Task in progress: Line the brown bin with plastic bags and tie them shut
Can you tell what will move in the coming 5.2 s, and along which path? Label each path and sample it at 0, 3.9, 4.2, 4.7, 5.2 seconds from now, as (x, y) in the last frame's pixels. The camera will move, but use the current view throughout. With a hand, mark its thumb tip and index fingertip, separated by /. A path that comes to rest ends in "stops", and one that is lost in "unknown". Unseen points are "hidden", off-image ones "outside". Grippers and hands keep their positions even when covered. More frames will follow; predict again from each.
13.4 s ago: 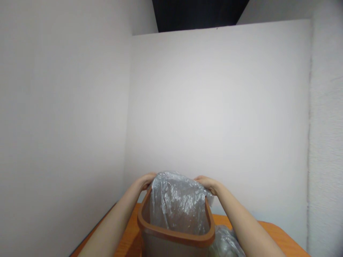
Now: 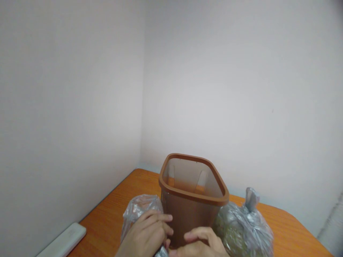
empty translucent gray plastic bag: (142, 218) hidden hidden (109, 172) (109, 172)
gray plastic bag filled with trash: (244, 230) (244, 230) (241, 227) (260, 216) (297, 132)

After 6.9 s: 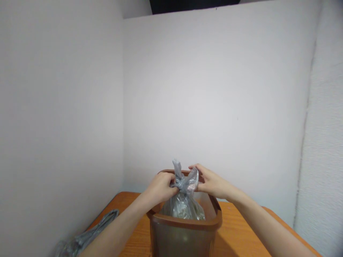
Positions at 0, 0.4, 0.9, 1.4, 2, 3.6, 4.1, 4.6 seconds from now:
left hand: (176, 189)/(175, 191) (180, 190)/(181, 190) (181, 193)/(176, 191) (166, 189)/(171, 185) (182, 199)/(175, 195) (152, 178)/(149, 184) (141, 216)/(140, 216) (128, 167)/(132, 171)
right hand: (190, 190)/(187, 172) (189, 195)/(187, 198) (194, 195)/(193, 197) (204, 195)/(192, 185) (199, 188)/(197, 187) (233, 204)/(224, 195) unknown

